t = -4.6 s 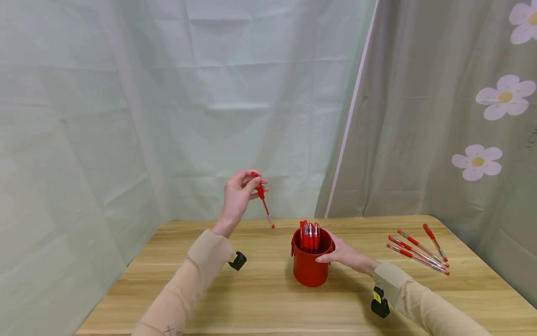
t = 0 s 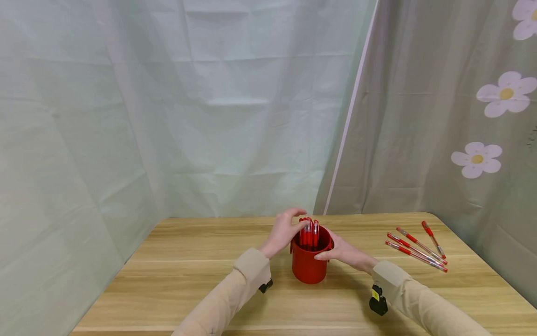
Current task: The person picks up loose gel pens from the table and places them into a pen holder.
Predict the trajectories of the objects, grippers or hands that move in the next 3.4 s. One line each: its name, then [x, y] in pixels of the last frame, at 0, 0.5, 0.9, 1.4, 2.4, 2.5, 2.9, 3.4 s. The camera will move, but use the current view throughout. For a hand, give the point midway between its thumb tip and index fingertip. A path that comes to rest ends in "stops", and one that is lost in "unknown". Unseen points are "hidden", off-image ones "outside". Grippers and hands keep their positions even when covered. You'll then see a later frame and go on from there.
left hand: [300, 218] [294, 221] [290, 232] [294, 239] [300, 239] stops

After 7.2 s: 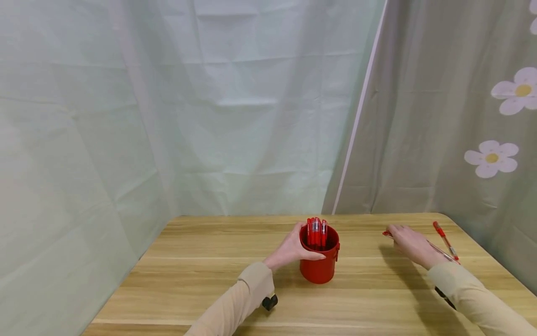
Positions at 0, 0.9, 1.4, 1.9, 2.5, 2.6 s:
red gel pen: [404, 244] [388, 230] [380, 221] [372, 217] [361, 211] [359, 210]
right hand: [386, 239] [369, 224] [362, 217] [357, 206] [352, 198] [352, 197]

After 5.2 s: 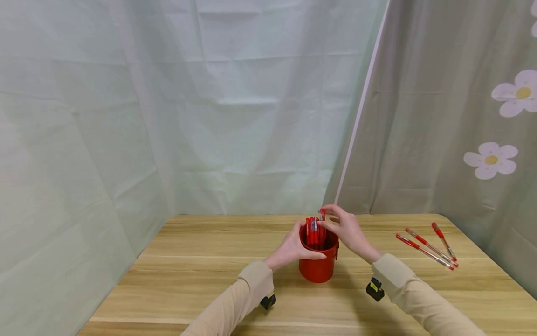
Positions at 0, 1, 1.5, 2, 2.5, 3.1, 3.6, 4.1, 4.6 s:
right hand: [312, 217] [312, 225] [312, 223] [322, 215] [340, 211] [353, 220] [370, 224] [379, 229] [386, 235]

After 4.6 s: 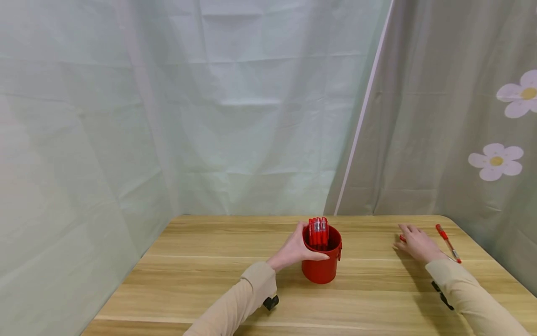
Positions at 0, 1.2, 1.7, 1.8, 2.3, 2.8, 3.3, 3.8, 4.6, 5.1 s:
red gel pen: hidden [429, 253] [429, 253] [428, 252] [419, 246] [410, 239] [396, 232] [386, 226] [370, 219] [361, 217]
right hand: [389, 236] [402, 243] [400, 244] [400, 242] [401, 236] [393, 234] [378, 224] [367, 217] [354, 211] [346, 206]

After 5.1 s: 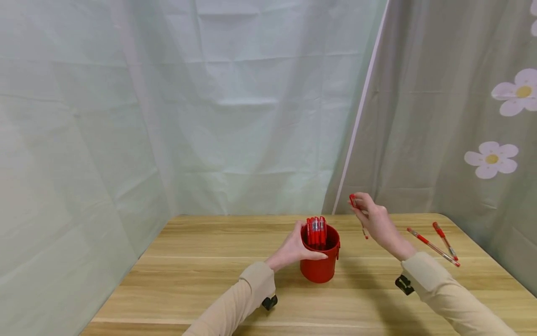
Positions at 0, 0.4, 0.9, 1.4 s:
red gel pen: [358, 216] [355, 210] [353, 205] [348, 205]
right hand: [344, 205] [343, 198] [344, 193] [341, 191]

